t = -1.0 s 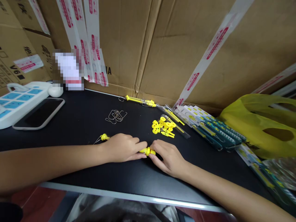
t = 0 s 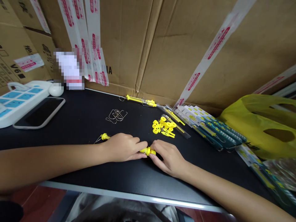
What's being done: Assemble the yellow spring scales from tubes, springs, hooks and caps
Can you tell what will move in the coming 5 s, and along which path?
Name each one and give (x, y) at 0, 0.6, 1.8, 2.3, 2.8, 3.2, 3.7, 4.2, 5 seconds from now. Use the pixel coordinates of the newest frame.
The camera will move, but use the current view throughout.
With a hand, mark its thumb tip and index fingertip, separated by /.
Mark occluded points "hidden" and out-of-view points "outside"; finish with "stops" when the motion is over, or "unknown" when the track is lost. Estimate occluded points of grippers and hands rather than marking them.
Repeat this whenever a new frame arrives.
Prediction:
small yellow round nut: (154, 152) (154, 152) (153, 152) (153, 165) (159, 151) (163, 143) (161, 138) stops
left hand: (145, 156)/(141, 148) (145, 156)/(141, 148) (145, 157)/(141, 148) (145, 156)/(142, 147) (145, 156)/(142, 146) (145, 156)/(144, 145) (142, 149)/(145, 143) (142, 150)/(142, 146) (147, 152)/(145, 144)
right hand: (150, 154)/(151, 155) (150, 155)/(151, 155) (150, 154)/(153, 158) (150, 155)/(154, 157) (148, 167)/(157, 167) (152, 140)/(160, 140) (155, 135)/(159, 136) (147, 156)/(149, 151) (146, 160)/(143, 159)

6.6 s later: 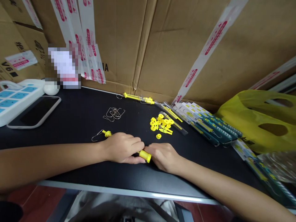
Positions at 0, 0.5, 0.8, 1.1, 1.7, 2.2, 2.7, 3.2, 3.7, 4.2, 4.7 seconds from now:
yellow spring scale rod with spring and hook: (122, 142) (120, 142) (117, 139) (119, 139) (119, 141) (118, 141) (116, 141) (116, 139) (116, 139) (119, 137) (118, 139)
yellow cylindrical end cap: (145, 156) (146, 153) (144, 148) (143, 148) (146, 149) (145, 148) (145, 148) (145, 146) (146, 147) stops
bent metal wire handle: (147, 159) (149, 157) (148, 155) (149, 155) (150, 156) (150, 155) (144, 139) (128, 123) (117, 113) (120, 114) (120, 114)
left hand: (146, 161)/(136, 151) (148, 160)/(136, 149) (146, 156)/(134, 146) (146, 154)/(133, 145) (148, 155)/(136, 146) (146, 153)/(134, 145) (146, 154)/(134, 145) (144, 150)/(136, 143) stops
right hand: (151, 154)/(144, 154) (149, 150)/(144, 151) (146, 146)/(141, 147) (146, 145)/(141, 147) (151, 146)/(144, 146) (150, 145)/(143, 145) (147, 136)/(141, 133) (128, 117)/(126, 116) (120, 111)/(117, 109) (149, 155)/(147, 145) (147, 153)/(150, 147)

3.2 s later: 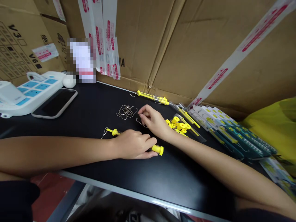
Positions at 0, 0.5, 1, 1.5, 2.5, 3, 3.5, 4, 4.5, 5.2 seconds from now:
yellow spring scale rod with spring and hook: (129, 138) (128, 137) (131, 136) (130, 138) (120, 130) stops
clear plastic scale tube: hidden hidden hidden (152, 148) (142, 136) (134, 133) stops
yellow cylindrical end cap: (158, 149) (159, 149) (160, 152) (160, 150) (164, 146) (168, 141) (165, 143) stops
bent metal wire handle: (141, 121) (129, 110) (133, 112) (133, 112) hidden hidden hidden hidden hidden hidden
left hand: (157, 153)/(148, 144) (155, 152)/(148, 145) (156, 153)/(151, 145) (156, 152)/(148, 145) (150, 140)/(149, 135) (156, 166)/(150, 158) (159, 181)/(152, 165) stops
right hand: (141, 116)/(139, 115) (133, 109)/(131, 106) (161, 159)/(160, 148) (160, 156)/(163, 150) (166, 149)/(163, 142) (171, 141)/(167, 137) (168, 144)/(165, 139) (164, 145)/(162, 140) stops

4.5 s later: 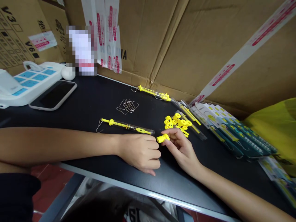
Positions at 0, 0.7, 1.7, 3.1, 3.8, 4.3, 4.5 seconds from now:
clear plastic scale tube: (134, 128) (134, 128) (134, 128) (134, 128) (134, 128) (134, 128) (142, 130)
left hand: (158, 176)/(150, 160) (157, 176)/(151, 161) (159, 141)/(153, 138) (158, 146)/(154, 143) (156, 145)/(155, 143) (152, 138)/(153, 134) (146, 137)/(148, 130)
right hand: (165, 140)/(163, 135) (165, 140)/(163, 135) (165, 143)/(165, 137) (164, 154)/(160, 146) (177, 133)/(177, 130) (175, 135)/(176, 135) (174, 136)/(176, 136)

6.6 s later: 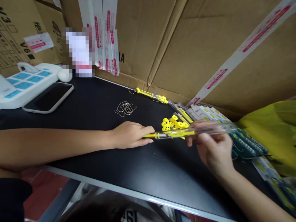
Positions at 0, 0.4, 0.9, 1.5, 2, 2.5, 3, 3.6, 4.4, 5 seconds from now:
yellow spring scale rod with spring and hook: (144, 136) (146, 142) (146, 137) (148, 136) (146, 135) (141, 136) (137, 137) stops
clear plastic scale tube: (203, 130) (214, 111) (190, 113) (191, 113) (190, 116) hidden hidden hidden hidden hidden
yellow threaded adjuster stem: (182, 133) (160, 161) (162, 152) (162, 149) (164, 144) (161, 144) (162, 145) (163, 146) (159, 149) (158, 148)
left hand: (151, 141)/(150, 135) (151, 138)/(147, 138) (150, 140)/(149, 137) (147, 137)/(150, 136) (146, 136)/(147, 136) (152, 146)/(151, 136) (150, 142)/(149, 138) (154, 145)/(149, 143) (153, 147)/(150, 145) (153, 148)/(149, 145)
right hand: (198, 132)/(197, 128) (212, 109)/(206, 108) (194, 120)/(193, 112) (195, 114)/(193, 110) (159, 147)/(161, 137) (164, 147)/(159, 138) (160, 146)/(157, 144) (160, 147)/(158, 149) (161, 148)/(159, 156) (158, 151)/(157, 151)

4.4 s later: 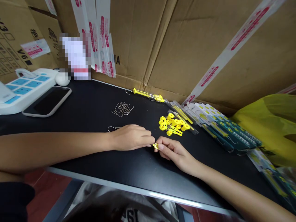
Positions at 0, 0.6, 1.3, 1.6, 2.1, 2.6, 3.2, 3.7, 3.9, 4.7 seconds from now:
yellow spring scale rod with spring and hook: (136, 138) (136, 138) (135, 136) (136, 137) (136, 137) (142, 140) (161, 146) (159, 138) (152, 140) (149, 136)
yellow threaded adjuster stem: (156, 146) (156, 146) (158, 143) (170, 134) (179, 129) hidden hidden hidden hidden hidden
left hand: (151, 145)/(148, 143) (151, 145)/(147, 143) (151, 144)/(148, 141) (152, 143)/(149, 139) (151, 144)/(149, 139) (148, 148)/(154, 148) (149, 159)/(153, 166) (149, 146)/(152, 145) (149, 141)/(153, 138) (147, 136)/(149, 137)
right hand: (158, 145)/(157, 153) (156, 149)/(155, 148) (159, 145)/(157, 150) (171, 135)/(169, 140) (179, 131)/(185, 131) (168, 137)/(168, 136) (166, 139)/(161, 138) (163, 142)/(164, 150) (160, 146)/(160, 151) (167, 137)/(166, 148)

